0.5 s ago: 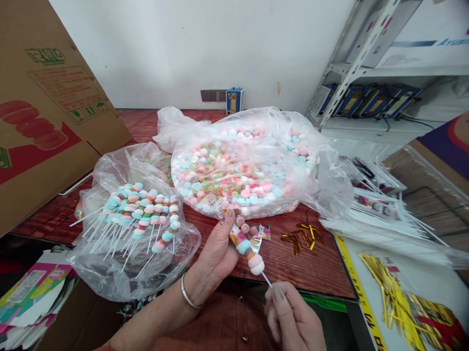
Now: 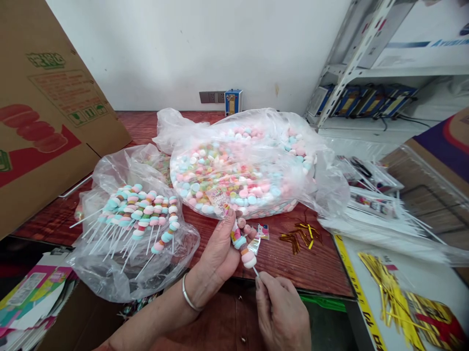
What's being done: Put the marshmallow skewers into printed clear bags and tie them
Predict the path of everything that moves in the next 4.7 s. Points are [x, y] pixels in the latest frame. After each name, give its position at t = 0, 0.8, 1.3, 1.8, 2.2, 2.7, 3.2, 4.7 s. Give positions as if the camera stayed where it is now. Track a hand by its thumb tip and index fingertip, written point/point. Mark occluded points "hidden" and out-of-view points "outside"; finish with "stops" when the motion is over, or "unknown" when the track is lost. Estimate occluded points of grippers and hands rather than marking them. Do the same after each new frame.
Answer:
pastel marshmallow skewer: [243, 249] [249, 241] [249, 239] [251, 233] [245, 245] [248, 240] [248, 239] [249, 236]
printed clear bag: [230, 220] [241, 219] [237, 222] [247, 225] [238, 227] [243, 227] stops
left hand: [233, 209]/[238, 215] [250, 217]/[254, 226] [240, 205]/[241, 209] [261, 224]/[264, 225] [241, 205]/[241, 205] [247, 206]/[246, 210] stops
right hand: [258, 285]/[254, 284] [255, 261]/[250, 266] [261, 266]/[258, 256] [261, 249]/[255, 261] [259, 267]/[254, 282] [258, 262]/[254, 269] [259, 262]/[259, 276] [264, 258]/[258, 269]

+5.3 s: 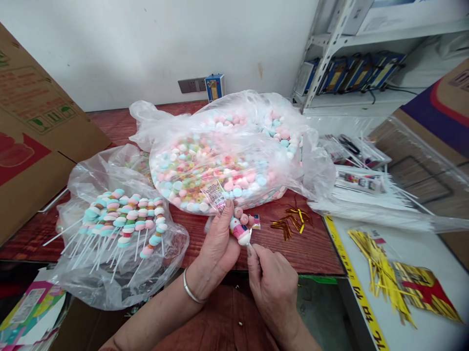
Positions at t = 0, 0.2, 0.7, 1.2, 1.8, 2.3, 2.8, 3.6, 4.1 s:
pastel marshmallow skewer: [238, 230] [240, 231] [241, 232] [241, 232] [240, 233] [239, 219] [242, 223] [232, 234] [241, 228]
printed clear bag: [229, 214] [230, 215] [231, 215] [233, 220] [235, 227] [236, 212] [239, 219] [231, 230] [244, 226]
left hand: [233, 197]/[235, 204] [230, 197]/[238, 203] [233, 200]/[242, 206] [233, 197]/[235, 203] [235, 200]/[238, 213] [248, 222]/[258, 227] [253, 241]/[257, 232] [244, 255]/[252, 254] [234, 234]/[236, 232]
right hand: [251, 252]/[248, 250] [252, 254]/[248, 255] [255, 243]/[250, 263] [258, 243]/[252, 258] [251, 254]/[248, 256] [244, 243]/[239, 246] [256, 238]/[256, 246] [243, 255]/[240, 267] [302, 236]/[295, 233]

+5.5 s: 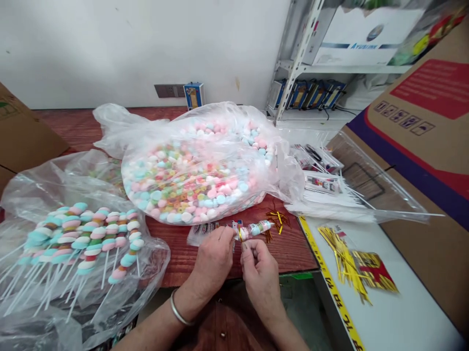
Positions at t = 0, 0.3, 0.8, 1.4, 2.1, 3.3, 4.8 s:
pastel marshmallow skewer: [248, 231] [248, 230] [246, 218] [250, 221] [254, 240] hidden hidden
printed clear bag: [252, 230] [252, 229] [249, 213] [254, 217] [257, 235] hidden hidden
gold twist tie: [241, 244] [238, 241] [239, 233] [239, 233] [247, 260] hidden hidden
left hand: [232, 235]/[237, 238] [230, 237]/[238, 235] [244, 233]/[244, 235] [240, 232]/[248, 236] [239, 248]/[262, 241] [157, 338]/[168, 324] [208, 233]/[205, 240]
right hand: [246, 246]/[243, 253] [243, 244]/[240, 251] [246, 236]/[243, 238] [244, 237]/[241, 240] [253, 254]/[256, 268] [230, 228]/[231, 224] [227, 242]/[230, 258]

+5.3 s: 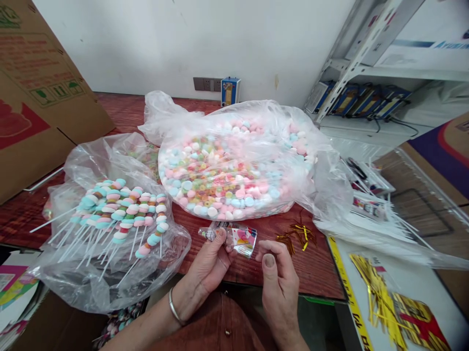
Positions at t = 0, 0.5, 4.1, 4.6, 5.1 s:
pastel marshmallow skewer: [151, 243] [151, 243] hidden [274, 267] [275, 271]
left hand: [227, 229]/[224, 233] [228, 230]/[225, 232] [232, 225]/[229, 229] [233, 224]/[227, 225] [238, 225]/[229, 228]

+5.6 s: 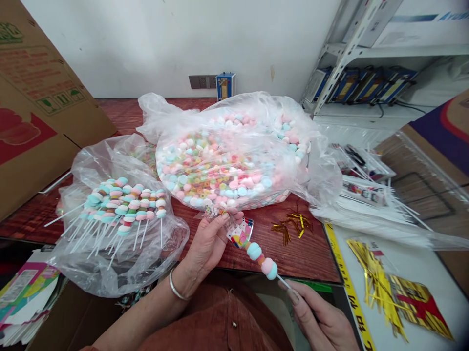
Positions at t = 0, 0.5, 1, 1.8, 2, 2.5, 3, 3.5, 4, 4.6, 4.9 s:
pastel marshmallow skewer: [256, 254] [238, 248] [234, 243] [231, 231] [233, 230] [229, 227] [230, 220] [230, 216] [239, 218] [240, 216] [243, 216]
printed clear bag: [227, 221] [223, 218] [220, 217] [222, 219] [229, 221] [227, 222] [230, 219] [228, 211] [238, 213] [240, 213] [245, 214]
left hand: [229, 213]/[228, 211] [224, 201]/[223, 205] [222, 200]/[227, 202] [220, 197]/[225, 194] [230, 200]/[233, 202] [226, 198]/[233, 199] [243, 213]/[245, 218] [248, 225]/[259, 225] [249, 232]/[257, 231] [245, 233]/[247, 231] [243, 232]/[245, 228]
right hand: [289, 297]/[276, 284] [253, 284]/[251, 297] [255, 273]/[250, 291] [249, 253]/[246, 266] [244, 255]/[241, 255] [247, 253]/[241, 274] [244, 247]/[238, 257] [246, 239]/[242, 238] [248, 242]/[242, 240] [269, 244]/[267, 248] [286, 236]/[286, 242]

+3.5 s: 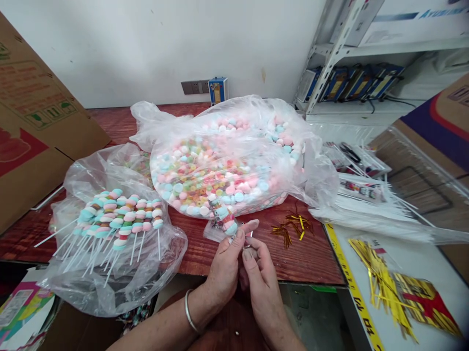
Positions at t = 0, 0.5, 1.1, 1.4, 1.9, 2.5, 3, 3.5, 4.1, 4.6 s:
pastel marshmallow skewer: [228, 223] [237, 224] [238, 223] [242, 222] [260, 244] [270, 230] [264, 223] [265, 249] [261, 283] [181, 286]
printed clear bag: [225, 218] [235, 219] [238, 219] [244, 220] [265, 245] [275, 229] [268, 220] [267, 247] [259, 288] [187, 279]
gold twist tie: hidden hidden hidden [301, 234] [302, 233] [255, 241] [252, 237] hidden hidden hidden
left hand: [246, 232]/[258, 230] [248, 239]/[256, 237] [244, 240]/[246, 237] [242, 238]/[245, 234] [237, 241]/[251, 241] [252, 238]/[256, 239] [257, 236]/[255, 239] [260, 256]/[269, 253] [258, 274]/[285, 292] [186, 280]/[195, 257]
right hand: [245, 247]/[241, 246] [247, 250]/[242, 248] [269, 250]/[267, 254] [286, 239]/[286, 245] [291, 238]/[290, 248] [261, 249]/[259, 259] [258, 243]/[254, 243] [262, 253]/[263, 263] [275, 263]/[276, 277] [177, 310]/[178, 318]

